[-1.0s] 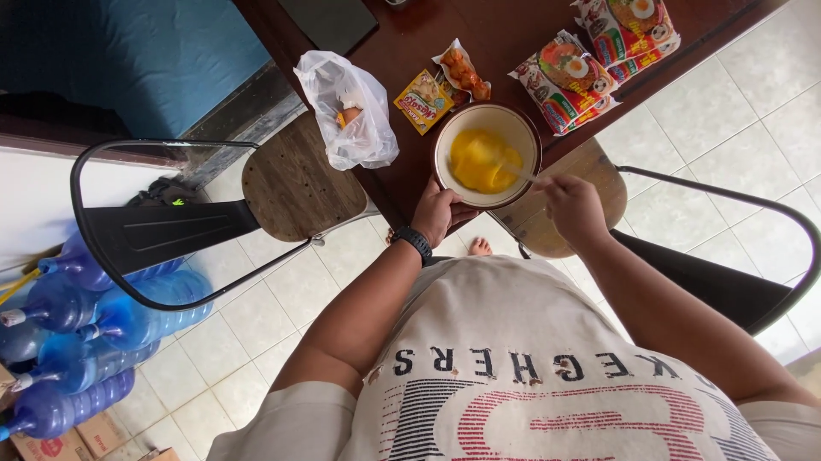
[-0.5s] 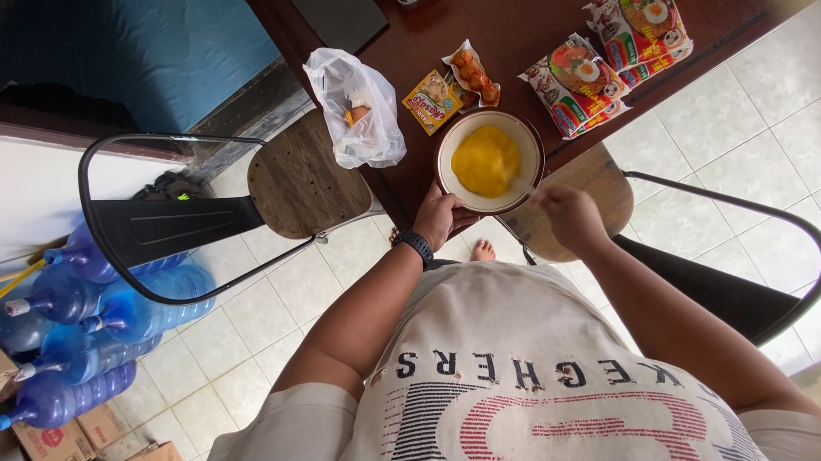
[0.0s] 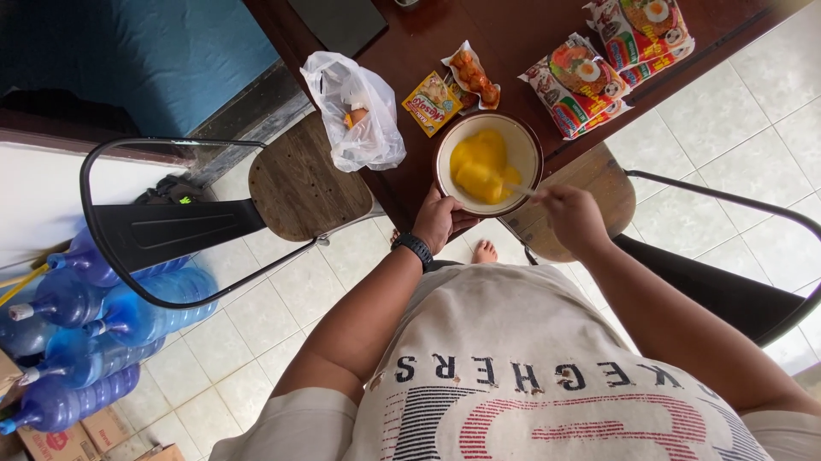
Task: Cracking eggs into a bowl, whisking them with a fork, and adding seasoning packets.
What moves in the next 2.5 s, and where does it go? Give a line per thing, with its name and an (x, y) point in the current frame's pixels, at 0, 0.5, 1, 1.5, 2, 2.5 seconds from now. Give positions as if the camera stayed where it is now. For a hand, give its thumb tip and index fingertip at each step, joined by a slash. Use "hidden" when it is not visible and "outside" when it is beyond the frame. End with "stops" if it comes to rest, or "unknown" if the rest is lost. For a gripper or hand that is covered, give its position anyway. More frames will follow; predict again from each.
metal fork: (517, 188) (531, 180) (514, 189) (530, 166) (514, 200) (517, 185)
left hand: (460, 203)/(449, 174) (460, 201)/(449, 172) (463, 202)/(452, 172) (464, 203)/(456, 173) (463, 205)/(453, 176) (451, 216)/(442, 190)
right hand: (542, 193)/(534, 196) (553, 193)/(547, 199) (534, 192)/(530, 197) (553, 183)/(546, 188) (531, 203)/(529, 209) (536, 192)/(547, 173)

